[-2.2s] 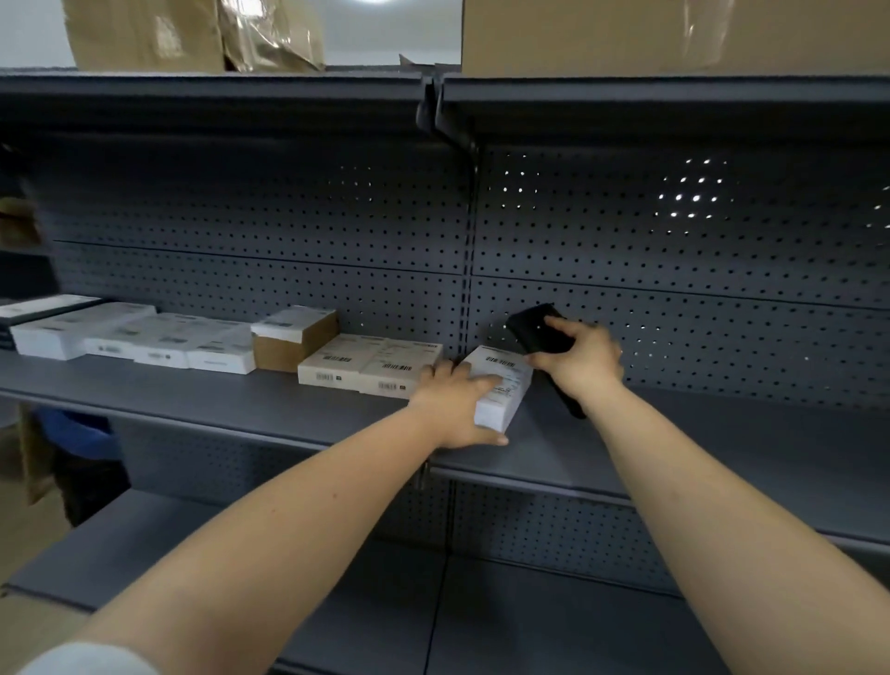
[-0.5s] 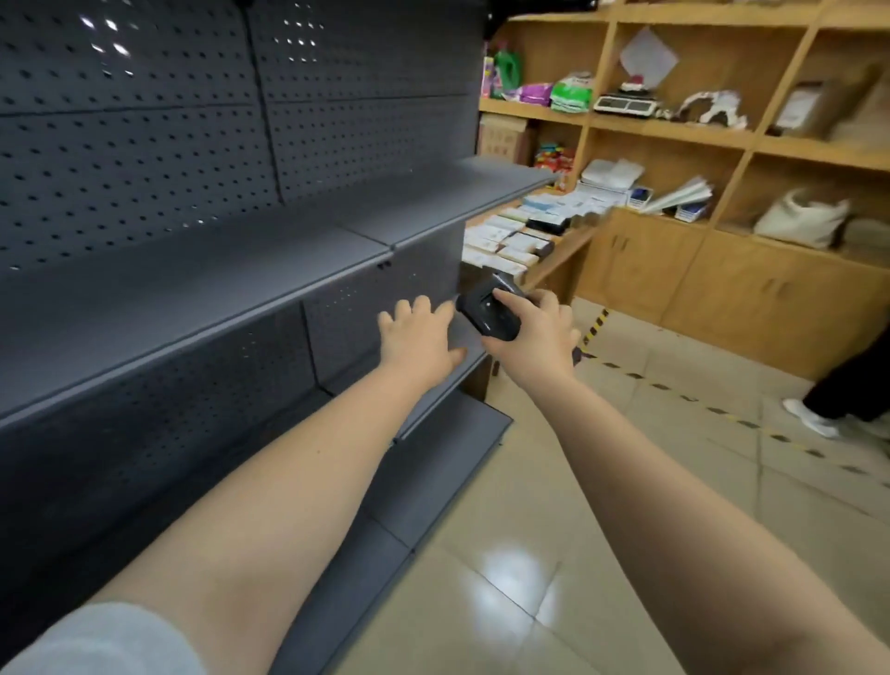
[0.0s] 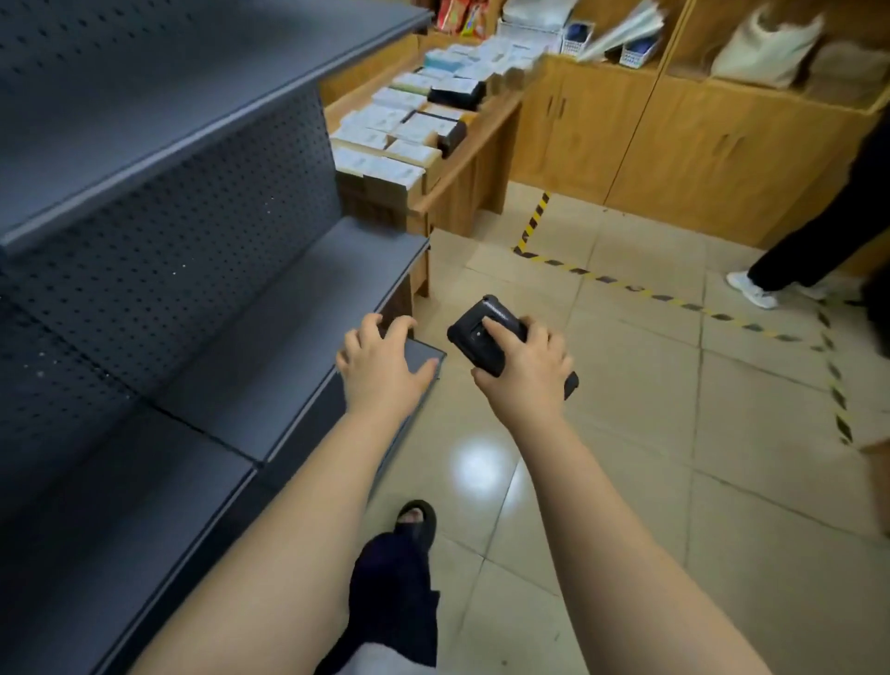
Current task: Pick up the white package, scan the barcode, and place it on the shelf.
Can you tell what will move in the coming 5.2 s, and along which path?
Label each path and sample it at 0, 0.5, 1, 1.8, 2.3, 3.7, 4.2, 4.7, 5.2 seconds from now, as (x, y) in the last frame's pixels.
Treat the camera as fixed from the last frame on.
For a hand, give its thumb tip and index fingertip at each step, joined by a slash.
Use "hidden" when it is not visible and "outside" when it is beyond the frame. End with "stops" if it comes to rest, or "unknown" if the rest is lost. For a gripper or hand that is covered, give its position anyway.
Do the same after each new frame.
black handheld barcode scanner: (498, 342) (538, 200) (540, 110) (393, 72) (355, 82) (386, 53) (442, 43) (469, 69) (580, 129)
white package with red-marked label: hidden hidden hidden (285, 140) (285, 140) (335, 58) (390, 51) (474, 110) (625, 171)
left hand: (432, 358)/(409, 326) (495, 207)/(484, 184) (506, 110)/(489, 96) (375, 100)/(351, 104) (351, 107)/(328, 112) (357, 81)/(329, 55) (410, 64)/(387, 40) (486, 105)/(484, 110) (618, 155)/(649, 170)
right hand: (479, 364)/(490, 316) (523, 214)/(536, 184) (533, 123)/(535, 99) (398, 80)/(383, 64) (365, 88)/(345, 79) (376, 43)/(383, 60) (437, 29)/(440, 54) (485, 69)/(457, 71) (590, 134)/(579, 130)

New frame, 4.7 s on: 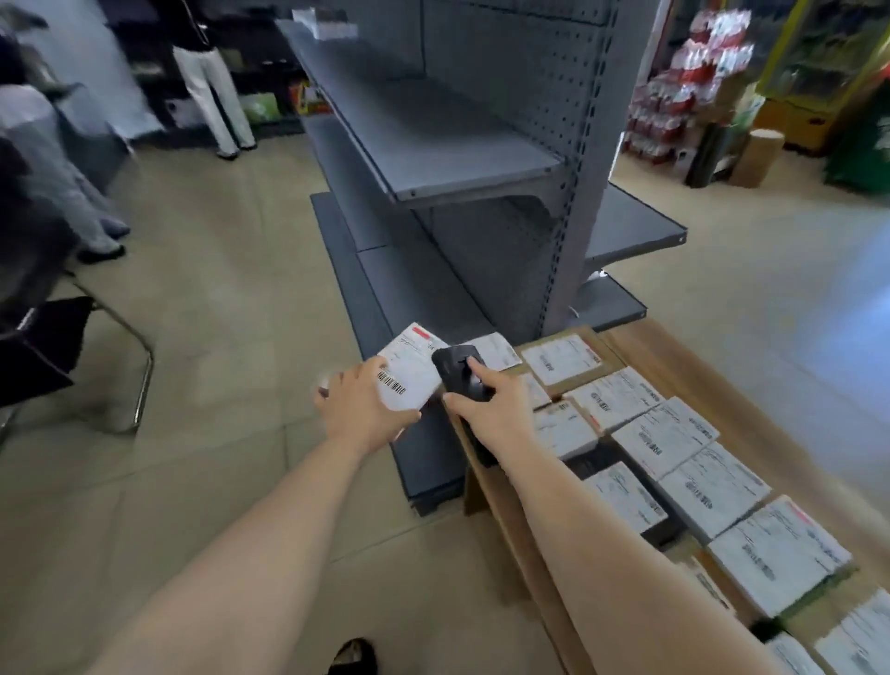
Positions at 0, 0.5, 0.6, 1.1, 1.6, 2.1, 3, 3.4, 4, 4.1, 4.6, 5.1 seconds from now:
black handheld barcode scanner: (464, 379) (194, 290) (156, 267) (151, 160) (150, 77) (202, 31) (330, 3) (334, 11) (332, 15) (331, 14) (292, 23) (200, 124)
white package with red-marked label: (409, 367) (138, 311) (95, 292) (106, 176) (124, 97) (188, 51) (327, 30) (324, 27) (325, 20) (323, 21) hidden hidden
left hand: (421, 410)/(387, 365) (147, 338)/(107, 319) (102, 312)/(62, 297) (110, 191)/(86, 177) (128, 108)/(111, 94) (183, 57)/(176, 47) (321, 27)/(325, 33) (316, 41)/(331, 25) (320, 30)/(338, 15) (322, 24)/(339, 9) (304, 47)/(319, 30) (228, 137)/(248, 131)
right hand: (441, 393)/(467, 358) (184, 314)/(190, 275) (145, 289)/(151, 251) (144, 176)/(149, 148) (142, 86)/(149, 66) (196, 38)/(204, 22) (324, 9)/outside (329, 16)/(341, 2) (327, 22)/(338, 6) (326, 22)/(337, 5) (291, 34)/(296, 13) (209, 128)/(199, 119)

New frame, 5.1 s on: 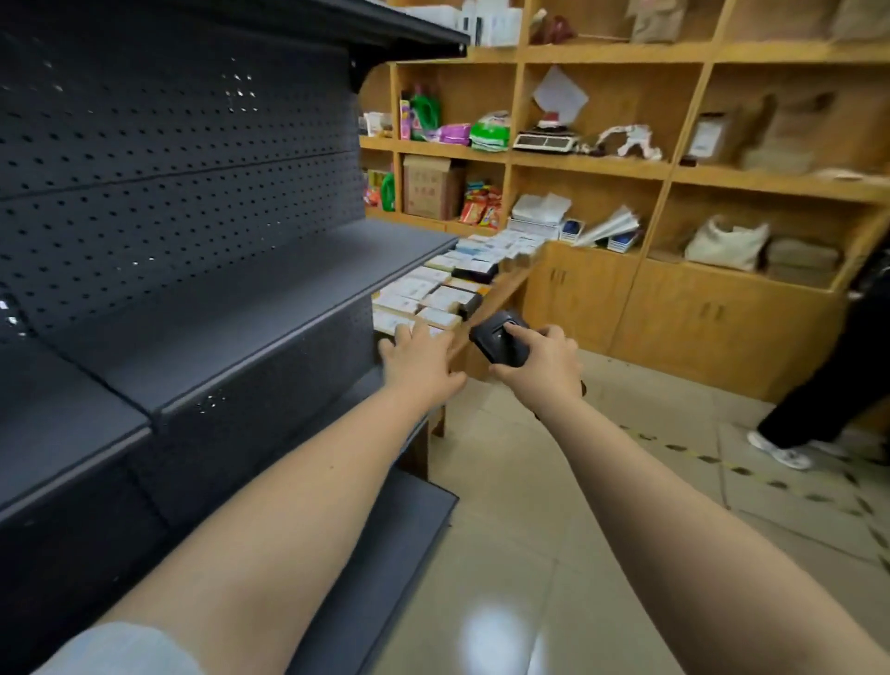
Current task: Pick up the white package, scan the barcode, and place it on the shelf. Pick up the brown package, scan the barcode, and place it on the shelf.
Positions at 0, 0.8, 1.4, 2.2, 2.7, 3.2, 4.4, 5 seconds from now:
black handheld barcode scanner: (505, 341) (564, 308) (546, 248) (514, 219) (501, 215) (493, 214) (490, 207) (512, 224)
brown cardboard package with label: hidden (479, 238) (479, 238) (479, 238) (479, 238) (482, 237) (475, 215) (498, 238)
left hand: (467, 372)/(450, 342) (544, 313)/(533, 300) (519, 258)/(503, 251) (500, 228)/(485, 229) (491, 227)/(482, 233) (491, 234)/(471, 241) (484, 216)/(473, 214) (510, 242)/(506, 242)
right hand: (489, 360)/(508, 321) (556, 317)/(565, 302) (542, 253)/(544, 243) (514, 223)/(511, 216) (502, 220)/(497, 213) (495, 218)/(490, 212) (493, 206)/(483, 207) (519, 223)/(504, 224)

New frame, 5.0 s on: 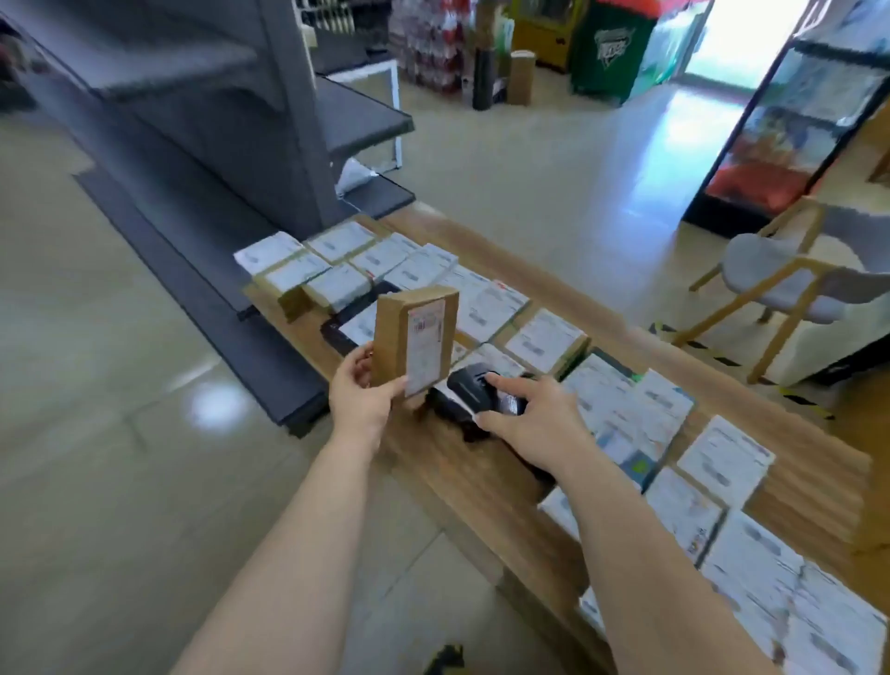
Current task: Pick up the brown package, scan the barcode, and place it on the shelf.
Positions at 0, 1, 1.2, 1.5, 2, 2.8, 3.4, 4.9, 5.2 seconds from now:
black handheld barcode scanner: (483, 394) outside outside outside outside outside outside outside outside
brown cardboard package with label: (416, 341) outside outside outside outside outside outside hidden hidden
left hand: (409, 378)/(376, 346) outside outside outside outside outside outside outside outside
right hand: (474, 408)/(486, 369) outside outside outside outside outside outside outside outside

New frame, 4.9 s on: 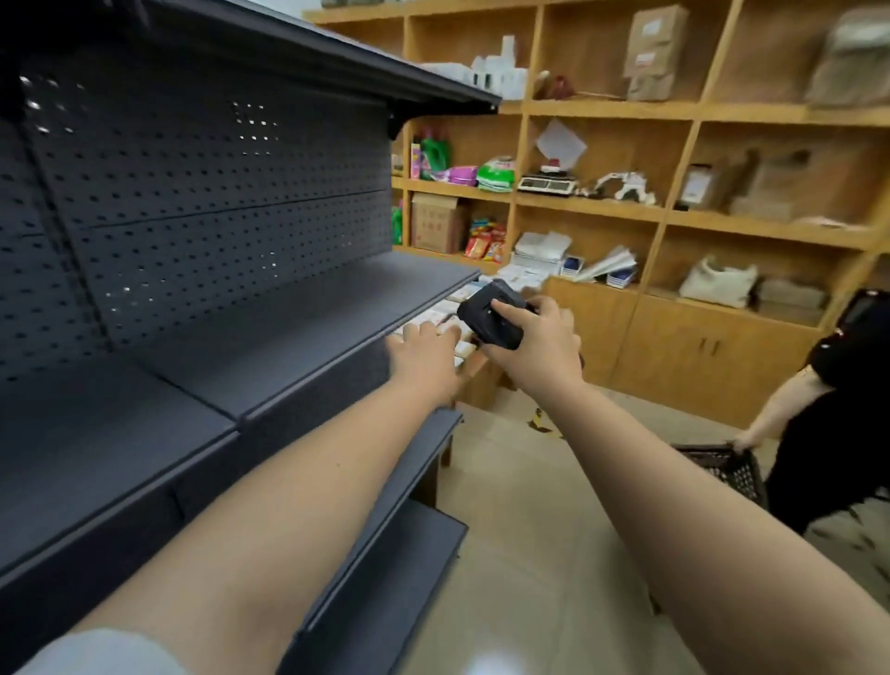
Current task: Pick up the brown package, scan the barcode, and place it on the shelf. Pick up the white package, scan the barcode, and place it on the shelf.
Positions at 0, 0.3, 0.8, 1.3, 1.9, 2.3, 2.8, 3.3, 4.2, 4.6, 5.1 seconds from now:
black handheld barcode scanner: (495, 316) (542, 325) (554, 327) (561, 303) (523, 263) (501, 254) (488, 257) (488, 256) (493, 250) (500, 261) (546, 291)
flat white labelled package: hidden hidden hidden (478, 275) (478, 275) (478, 275) (479, 273) (481, 271) (472, 248) (489, 270) (589, 324)
left hand: (468, 368)/(453, 337) (513, 365)/(507, 334) (540, 346)/(531, 329) (540, 315)/(530, 304) (497, 271)/(485, 272) (488, 265)/(477, 268) (490, 271)/(468, 274) (482, 270)/(474, 273) (480, 254)/(476, 250) (497, 270)/(498, 275) (594, 317)/(602, 333)
right hand: (483, 342)/(494, 300) (532, 343)/(540, 315) (546, 337)/(553, 323) (556, 308)/(560, 299) (521, 266)/(521, 260) (500, 257)/(498, 252) (489, 260)/(484, 256) (490, 259)/(485, 255) (499, 253)/(488, 250) (506, 263)/(494, 260) (556, 297)/(544, 290)

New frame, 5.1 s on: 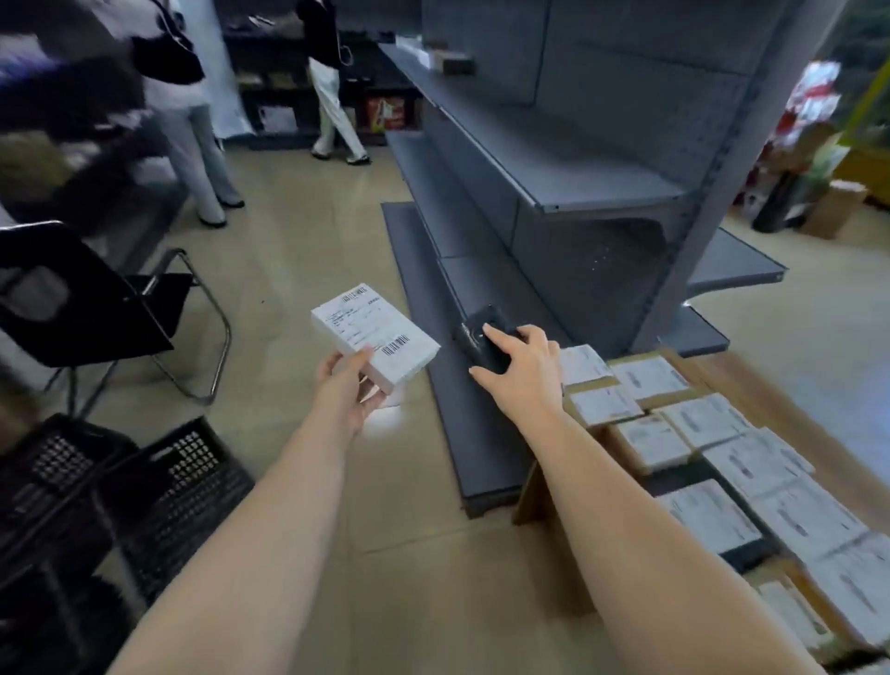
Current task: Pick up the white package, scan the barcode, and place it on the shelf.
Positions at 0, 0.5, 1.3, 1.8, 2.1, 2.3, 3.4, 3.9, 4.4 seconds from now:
black handheld barcode scanner: (489, 341) (355, 180) (335, 56) (414, 25) (442, 23) (455, 26) (463, 46) (465, 43) (426, 58)
flat white labelled package: (375, 335) (278, 192) (298, 71) (387, 48) (427, 53) (445, 62) (453, 63) (452, 64) hidden
left hand: (372, 351)/(350, 353) (275, 195)/(264, 204) (291, 67)/(286, 74) (379, 44)/(380, 50) (418, 48)/(420, 56) (439, 55)/(441, 62) (445, 70)/(458, 63) (460, 65)/(474, 55) (436, 79)/(454, 62)
right hand: (473, 365)/(487, 323) (349, 200)/(352, 169) (328, 68)/(333, 48) (407, 34)/(416, 17) (435, 31)/(446, 14) (447, 35)/(460, 19) (457, 52)/(469, 38) (459, 53)/(472, 35) (424, 69)/(432, 51)

